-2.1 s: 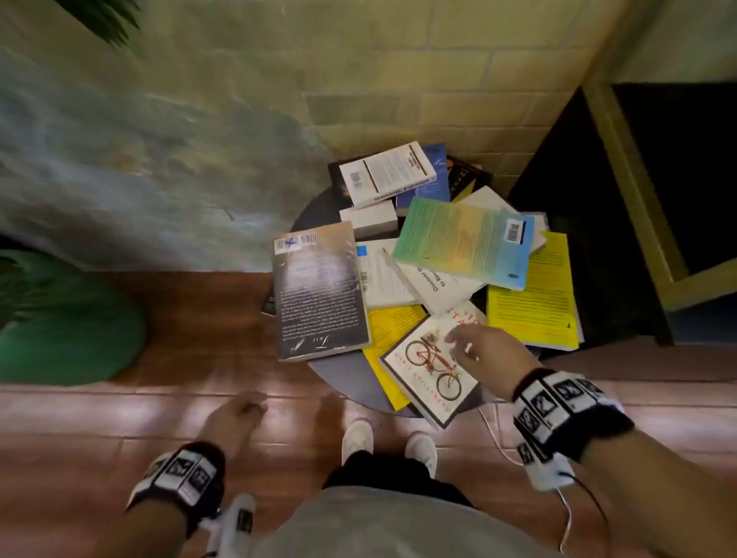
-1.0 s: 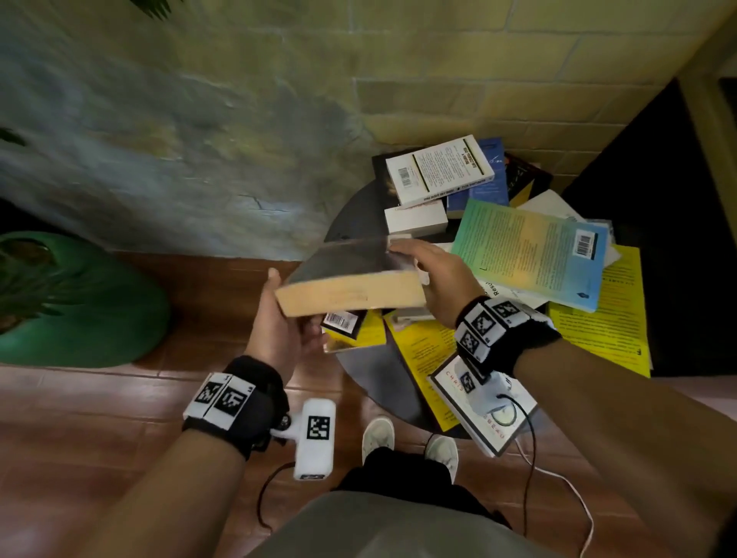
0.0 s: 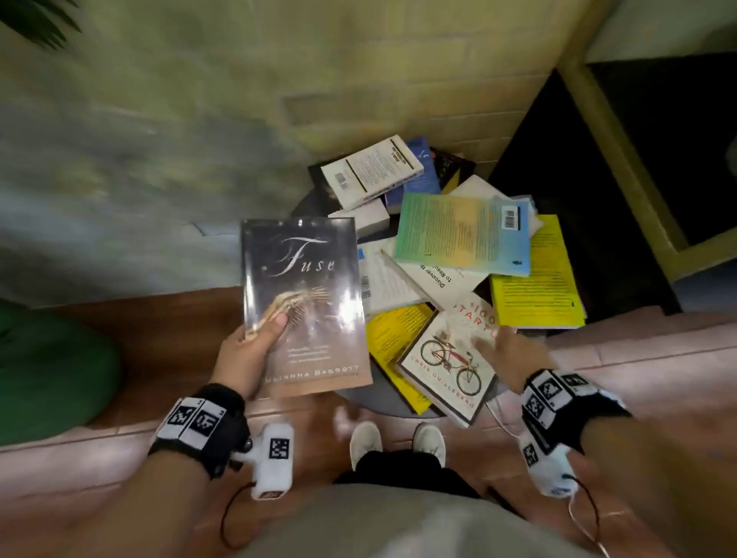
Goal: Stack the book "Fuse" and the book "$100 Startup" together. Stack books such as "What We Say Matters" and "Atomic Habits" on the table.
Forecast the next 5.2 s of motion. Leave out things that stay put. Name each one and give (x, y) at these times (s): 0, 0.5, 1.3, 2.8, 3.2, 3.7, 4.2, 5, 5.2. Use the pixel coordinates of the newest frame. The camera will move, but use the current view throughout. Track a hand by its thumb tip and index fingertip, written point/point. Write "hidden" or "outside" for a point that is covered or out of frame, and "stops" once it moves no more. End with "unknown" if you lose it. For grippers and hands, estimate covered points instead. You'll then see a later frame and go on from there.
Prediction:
dark Fuse book: (305, 305) (324, 327) (316, 327) (416, 294) (414, 270) hidden hidden hidden hidden
$100 Startup book with bicycle cover: (455, 357) (460, 354) (418, 336) (419, 330) (417, 342) (380, 335) (372, 347) (357, 326) (358, 328)
green-blue What We Say Matters book: (463, 234) (463, 234) (463, 234) (463, 234) (463, 234) (466, 232) (469, 200) (386, 175) (386, 182)
left hand: (284, 315)/(276, 314) (307, 332)/(300, 336) (294, 328)/(292, 338) (386, 353)/(364, 314) (399, 358)/(370, 315) (367, 328)/(355, 321) (360, 344)/(349, 337) (349, 324)/(339, 316) (349, 326)/(337, 318)
right hand: (472, 340)/(497, 348) (463, 361)/(505, 340) (437, 335)/(423, 295) (427, 345)/(431, 307) (429, 358)/(430, 318) (507, 260)/(545, 255) (516, 217)/(516, 207) (402, 211)/(385, 198) (401, 236)/(386, 205)

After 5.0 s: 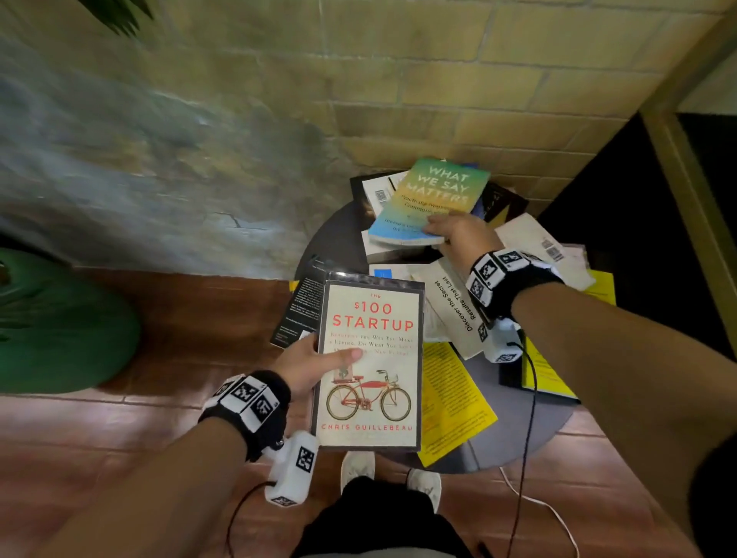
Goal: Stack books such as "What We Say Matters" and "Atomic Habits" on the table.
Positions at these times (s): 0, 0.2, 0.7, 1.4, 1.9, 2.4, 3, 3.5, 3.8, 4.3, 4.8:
$100 Startup book with bicycle cover: (370, 365) (371, 366) (372, 368) (372, 373) (369, 372) (368, 374) (343, 355) (416, 378) (434, 393) (419, 404) (356, 406)
green-blue What We Say Matters book: (430, 202) (429, 209) (433, 217) stops
white Atomic Habits book: (507, 270) (507, 270) (507, 286) (539, 305) (495, 301) (460, 338) (525, 365) (497, 392) (512, 382) hidden hidden
left hand: (362, 355)/(353, 343) (362, 357)/(351, 344) (362, 362)/(354, 354) (368, 371)/(352, 355) (361, 358)/(346, 345) (359, 358)/(342, 347) (330, 342)/(322, 326) (413, 363)/(387, 348) (438, 375)/(400, 346) (417, 395)/(407, 372) (353, 399)/(347, 377)
right hand: (441, 242)/(424, 225) (434, 267)/(424, 231) (501, 314)/(533, 304) (553, 309)/(557, 308) (566, 309)/(540, 281) (537, 338)/(538, 292) (561, 332)/(578, 315) (499, 345)/(493, 332) (451, 375)/(488, 334) (452, 378)/(462, 341) (432, 421)/(476, 378)

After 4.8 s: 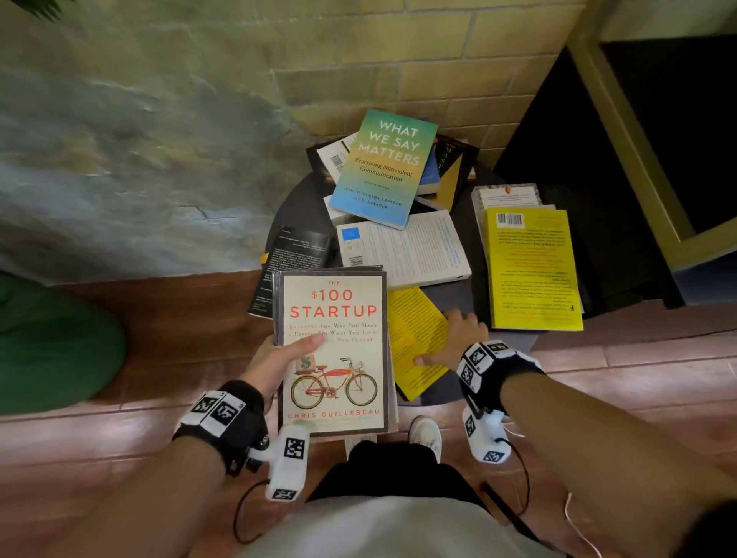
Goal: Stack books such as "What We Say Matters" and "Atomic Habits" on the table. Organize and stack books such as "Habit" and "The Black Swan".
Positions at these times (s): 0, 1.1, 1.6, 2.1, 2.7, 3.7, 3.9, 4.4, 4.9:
$100 Startup book with bicycle cover: (334, 351) (331, 358) (341, 357) (343, 358) (431, 351) (434, 356) (431, 356) stops
yellow Power of Habit book: (415, 339) (431, 359) (444, 363) (463, 318) (448, 146) (370, 168) (389, 228) stops
yellow book with black text and barcode: (533, 268) (533, 268) (533, 268) (533, 268) (533, 268) (533, 268) (533, 268) (533, 268) (549, 333)
left hand: (328, 342)/(324, 329) (329, 346)/(322, 333) (329, 345)/(328, 340) (332, 346)/(331, 342) (427, 317)/(407, 327) (426, 328)/(412, 318) (422, 325)/(408, 317) (391, 283)/(381, 303) (386, 292)/(379, 293)
right hand: (411, 361)/(448, 319) (444, 383)/(458, 368) (469, 385)/(478, 379) (493, 308)/(492, 306) (495, 161)/(494, 146) (422, 202)/(401, 182) (405, 236)/(411, 206) (414, 301)/(418, 268) (500, 300)/(526, 298)

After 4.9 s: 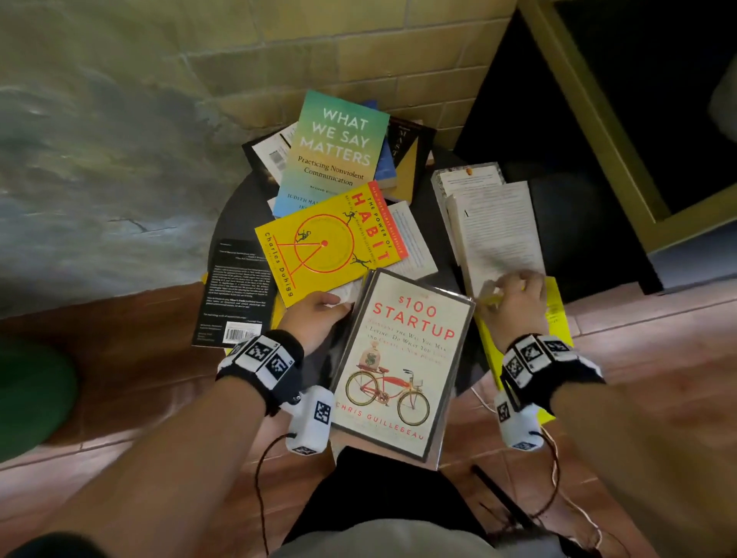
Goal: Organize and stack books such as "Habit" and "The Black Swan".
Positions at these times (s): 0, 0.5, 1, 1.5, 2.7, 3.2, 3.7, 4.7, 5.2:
yellow book with black text and barcode: (526, 339) (527, 348) (523, 315) (520, 303) (519, 245) (353, 158) (344, 202) (308, 178) (282, 203)
white Black Swan book: (497, 236) (497, 236) (497, 236) (497, 236) (497, 236) (497, 236) (504, 205) (418, 96) (348, 193)
left hand: (347, 302)/(341, 303) (380, 313)/(353, 314) (380, 314)/(348, 326) (455, 229)/(438, 234) (477, 208)/(473, 206) (286, 157)/(292, 165) (296, 192)/(254, 185) (356, 145)/(372, 142) (323, 213)/(260, 210)
right hand: (471, 296)/(498, 290) (476, 333)/(478, 280) (470, 297)/(483, 253) (475, 290)/(488, 268) (494, 261)/(527, 209) (455, 279)/(483, 216) (459, 285)/(462, 218) (461, 149)/(452, 101) (367, 220)/(378, 173)

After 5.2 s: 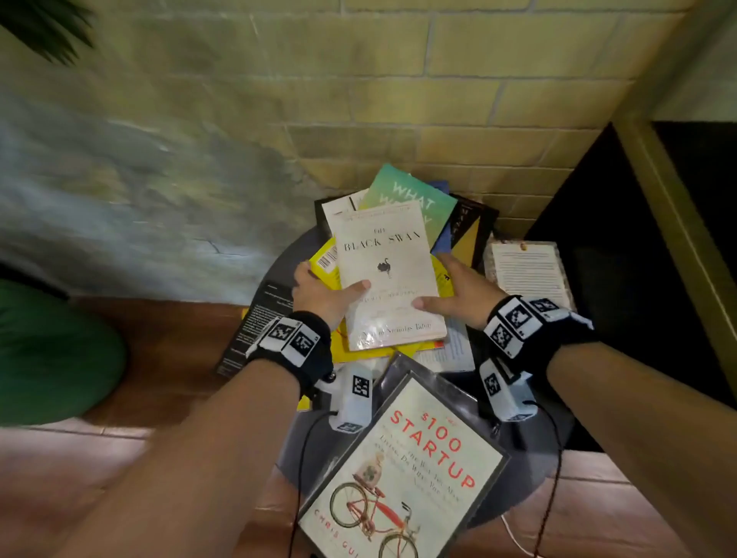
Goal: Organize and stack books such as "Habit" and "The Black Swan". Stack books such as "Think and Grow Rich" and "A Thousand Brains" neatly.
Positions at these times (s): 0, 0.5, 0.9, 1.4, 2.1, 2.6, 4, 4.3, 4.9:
$100 Startup book with bicycle cover: (403, 472) (403, 472) (403, 472) (403, 472) (403, 472) (403, 472) (383, 505) (399, 488) (434, 489)
yellow book with black text and barcode: (329, 265) (285, 234) (248, 269) (254, 274) (272, 268) stops
white Black Swan book: (388, 275) (343, 244) (301, 298) (307, 300) (324, 298) (320, 303) (317, 356) stops
Think and Grow Rich book: (530, 276) (530, 276) (530, 276) (515, 292) (516, 304) (347, 240) (340, 289) stops
left hand: (366, 282)/(310, 264) (338, 259)/(302, 241) (307, 295)/(280, 276) (305, 299)/(260, 282) (317, 296)/(274, 277) (257, 254)/(278, 266) (333, 344)/(318, 341) (385, 487)/(377, 434) (422, 488)/(400, 446)
right hand: (407, 299)/(432, 253) (371, 262)/(374, 232) (447, 287)/(452, 269) (478, 340)/(517, 281) (521, 311)/(576, 273) (412, 263)/(374, 231) (340, 476)/(350, 395) (410, 457)/(453, 366) (454, 457)/(504, 403)

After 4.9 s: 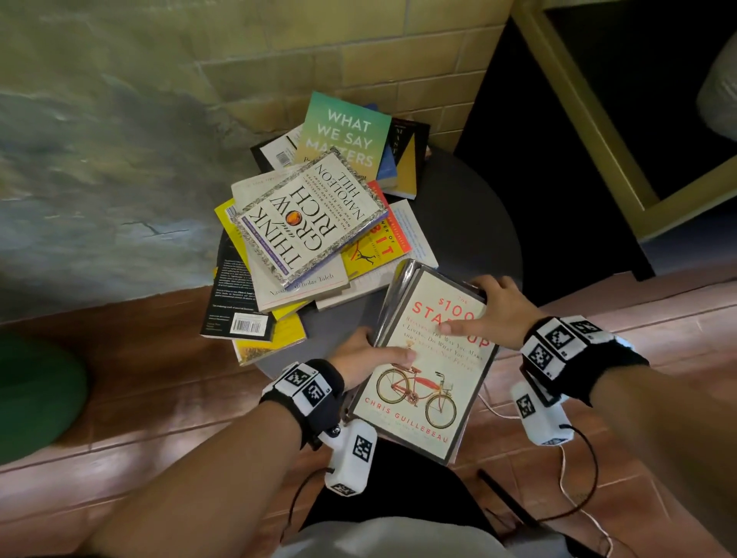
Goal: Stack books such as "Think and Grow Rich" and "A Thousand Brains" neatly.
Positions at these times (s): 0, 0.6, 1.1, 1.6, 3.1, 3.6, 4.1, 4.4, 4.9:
$100 Startup book with bicycle cover: (428, 360) (488, 245) (487, 237) (487, 239) (481, 222) (481, 220) (484, 219) (490, 219) (490, 219)
left hand: (420, 357)/(393, 338) (477, 238)/(475, 246) (490, 216)/(456, 233) (447, 281)/(461, 283) (468, 288)/(437, 251) (477, 286)/(441, 230) (470, 284)/(443, 236) (354, 251)/(352, 248) (291, 241)/(260, 247)
right hand: (439, 329)/(468, 282) (490, 256)/(536, 211) (496, 246)/(517, 214) (484, 307)/(491, 236) (505, 277)/(499, 220) (500, 280)/(502, 224) (490, 292)/(502, 221) (436, 246)/(440, 208) (351, 207)/(369, 177)

